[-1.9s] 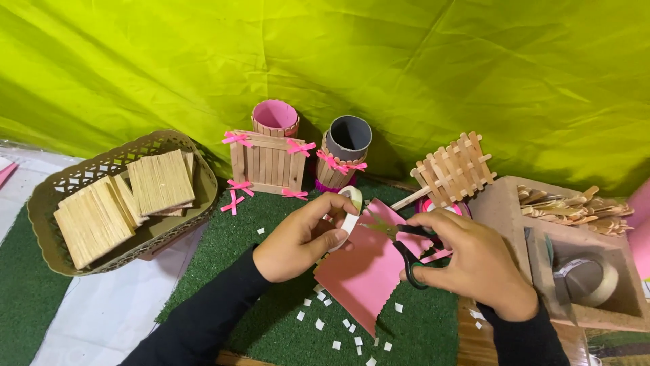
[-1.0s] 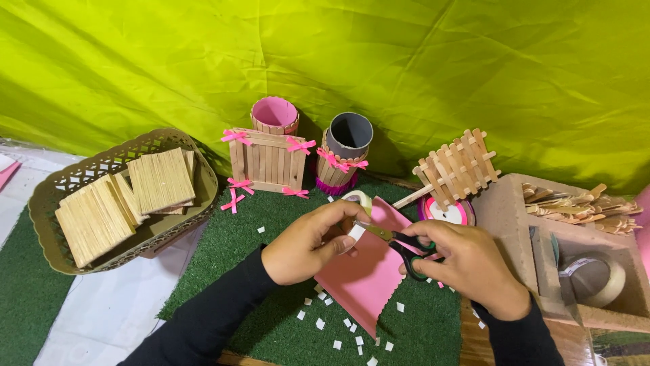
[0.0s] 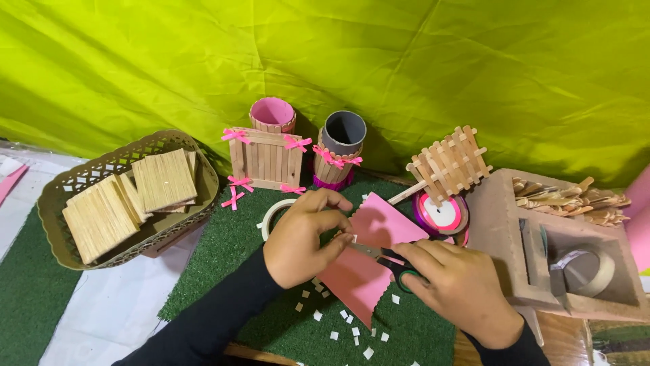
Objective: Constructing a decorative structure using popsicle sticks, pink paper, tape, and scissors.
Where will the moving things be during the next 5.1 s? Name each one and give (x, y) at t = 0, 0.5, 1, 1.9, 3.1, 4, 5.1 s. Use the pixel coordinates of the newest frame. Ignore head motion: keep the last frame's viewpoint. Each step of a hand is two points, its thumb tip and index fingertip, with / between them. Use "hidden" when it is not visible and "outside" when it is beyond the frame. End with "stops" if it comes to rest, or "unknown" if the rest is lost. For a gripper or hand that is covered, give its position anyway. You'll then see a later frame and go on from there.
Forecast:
black and green scissors: (388, 258) (430, 303) stops
pink paper with attached popsicle sticks: (366, 259) (366, 259) (366, 259) (366, 259) (373, 247) (371, 249) (381, 255)
small white tape piece: (353, 239) (363, 213) (372, 232) hidden (400, 272) (391, 276) (397, 273)
left hand: (345, 239)/(345, 237) (348, 222)/(358, 214) (342, 251)/(368, 235) (339, 232)/(353, 198) (359, 261)/(365, 217) (364, 260)/(361, 222) (373, 275)/(408, 245)
right hand: (410, 275)/(400, 245) (444, 334)/(453, 314) (425, 275)/(420, 258) (402, 269)/(403, 263) (404, 277)/(405, 279) (396, 279)/(401, 284) (405, 272)/(404, 277)

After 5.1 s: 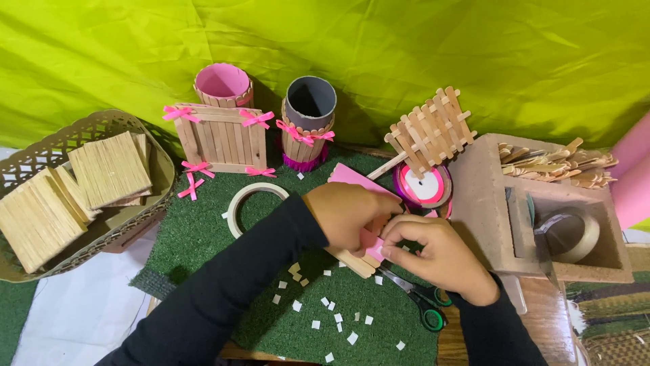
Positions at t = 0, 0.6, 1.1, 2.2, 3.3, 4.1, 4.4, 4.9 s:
pink paper with attached popsicle sticks: (363, 232) (361, 228) (360, 228) (361, 229) (365, 219) (362, 211) (362, 209) (366, 213)
small white tape piece: (380, 251) (374, 250) hidden hidden (387, 230) (395, 227) (404, 217) hidden
left hand: (355, 253)/(391, 218) (350, 254)/(400, 203) (345, 242)/(403, 208) (346, 236)/(405, 208) (355, 228)/(393, 154) (339, 214)/(335, 164) (339, 210)/(326, 172) (359, 236)/(360, 192)
right hand: (389, 249)/(387, 255) (382, 250)/(385, 255) (380, 255)/(382, 252) (380, 257)/(391, 254) (385, 244)/(398, 205) (374, 242)/(406, 167) (395, 227)/(418, 174) (375, 231)/(379, 225)

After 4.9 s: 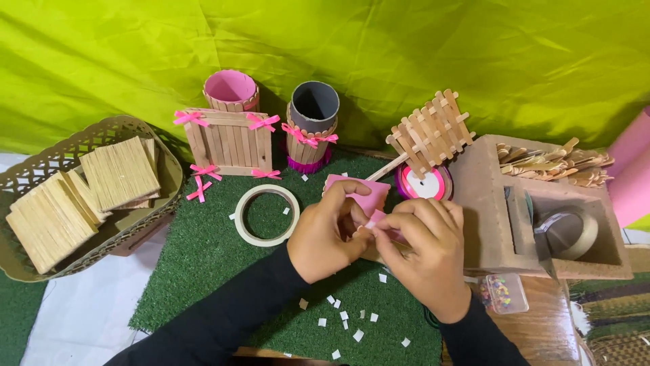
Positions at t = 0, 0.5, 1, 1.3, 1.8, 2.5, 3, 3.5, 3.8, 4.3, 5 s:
pink paper with attached popsicle sticks: (370, 213) (366, 216) (366, 216) (366, 216) (379, 222) (385, 206) (384, 186) (376, 182) (377, 184) (365, 192) (374, 213)
small white tape piece: hidden hidden hidden hidden hidden (432, 223) (428, 185) (420, 173) (421, 177) (408, 188) hidden
left hand: (363, 236)/(364, 193) (364, 240)/(364, 211) (365, 243)/(365, 214) (365, 245)/(374, 231) (362, 231)/(365, 212) (349, 222)/(353, 168) (349, 206)/(342, 156) (350, 204)/(334, 148) (351, 210)/(336, 151) (346, 195)/(344, 177) (356, 211)/(356, 195)
right hand: (379, 230)/(383, 224) (377, 236)/(380, 233) (379, 240)/(383, 238) (379, 239)/(384, 236) (382, 242)/(393, 195) (402, 233)/(433, 162) (404, 226)/(476, 141) (394, 221)/(462, 151) (392, 224)/(465, 149) (382, 249)/(435, 153) (406, 215)/(415, 205)

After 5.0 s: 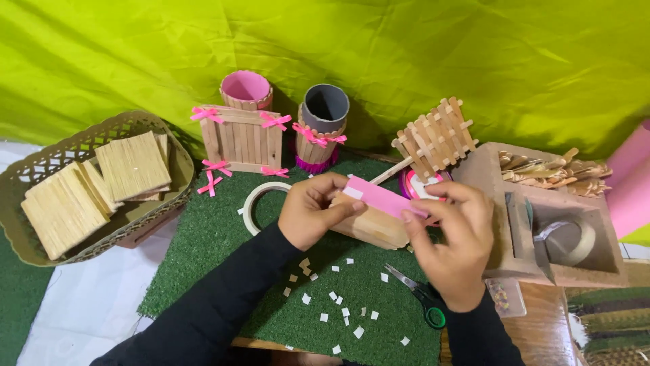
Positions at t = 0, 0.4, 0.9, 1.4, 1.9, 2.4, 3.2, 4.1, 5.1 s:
pink paper with attached popsicle sticks: (376, 210) (365, 211) (363, 214) (364, 214) (363, 214) (364, 210) stops
left hand: (358, 209)/(358, 194) (367, 215)/(346, 178) (363, 213)/(354, 184) (357, 214)/(357, 195) (358, 213)/(359, 194) (360, 221)/(357, 187) (360, 219)/(353, 196) stops
right hand: (406, 212)/(415, 203) (368, 201)/(369, 185) (371, 203)/(391, 148) (374, 206)/(390, 153) (371, 208)/(395, 152) (369, 211)/(387, 156) (368, 213)/(405, 153) (373, 212)/(372, 207) (372, 214)/(376, 213)

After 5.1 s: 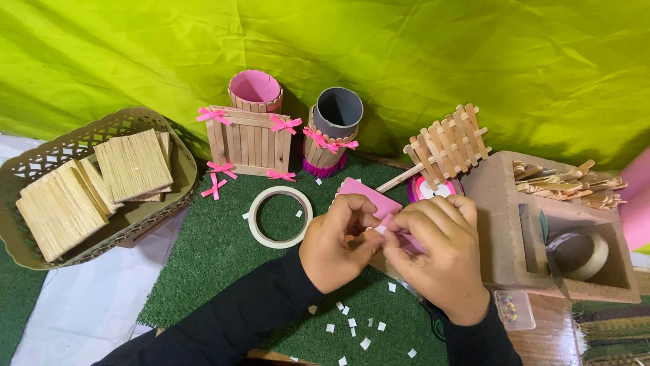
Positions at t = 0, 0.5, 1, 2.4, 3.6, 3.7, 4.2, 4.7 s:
left hand: (374, 239)/(372, 210) (379, 239)/(363, 204) (379, 239)/(362, 205) (379, 238)/(359, 201) (375, 242)/(366, 211) (375, 244)/(369, 214) (379, 243)/(366, 211) (378, 247)/(375, 210)

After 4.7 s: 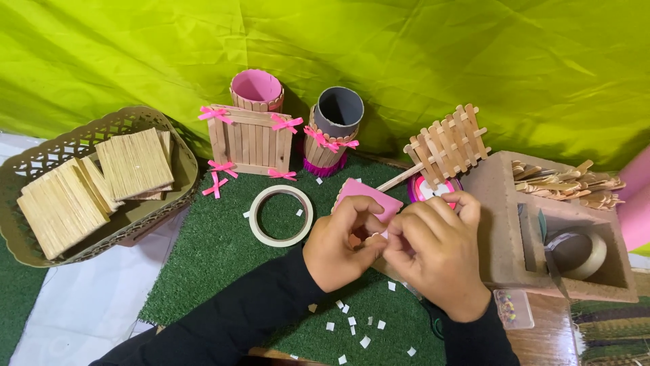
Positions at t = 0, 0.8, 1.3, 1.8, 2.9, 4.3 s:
pink paper with attached popsicle sticks: (377, 222) (379, 225) (381, 225) (381, 225) (381, 214) (357, 246)
left hand: (378, 246)/(375, 208) (383, 243)/(375, 201) (385, 248)/(377, 202) (383, 247)/(376, 200) (350, 205)/(343, 174) (372, 234)/(398, 207)
right hand: (393, 230)/(395, 234) (394, 233)/(397, 232) (397, 237)/(398, 238) (397, 236)/(398, 235) (430, 246)/(453, 221) (393, 251)/(398, 241)

